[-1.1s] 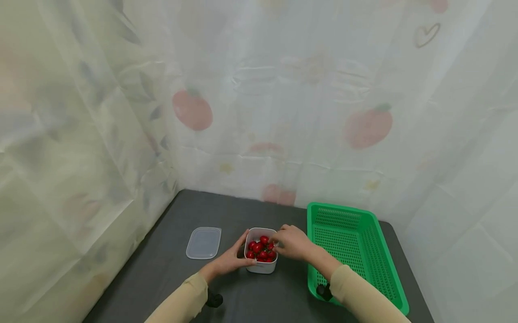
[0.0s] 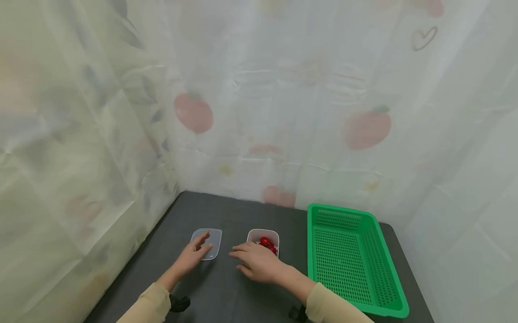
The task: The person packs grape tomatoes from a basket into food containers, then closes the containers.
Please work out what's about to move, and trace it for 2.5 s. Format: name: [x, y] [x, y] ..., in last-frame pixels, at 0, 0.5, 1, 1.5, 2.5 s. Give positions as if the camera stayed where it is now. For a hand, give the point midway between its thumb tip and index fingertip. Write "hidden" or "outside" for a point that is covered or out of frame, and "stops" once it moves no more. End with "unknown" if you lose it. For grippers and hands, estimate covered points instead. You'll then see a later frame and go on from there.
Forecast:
left hand: [204, 239] [186, 239] [179, 232] [180, 231] unknown
right hand: [227, 263] [207, 260] [215, 243] [216, 241] unknown

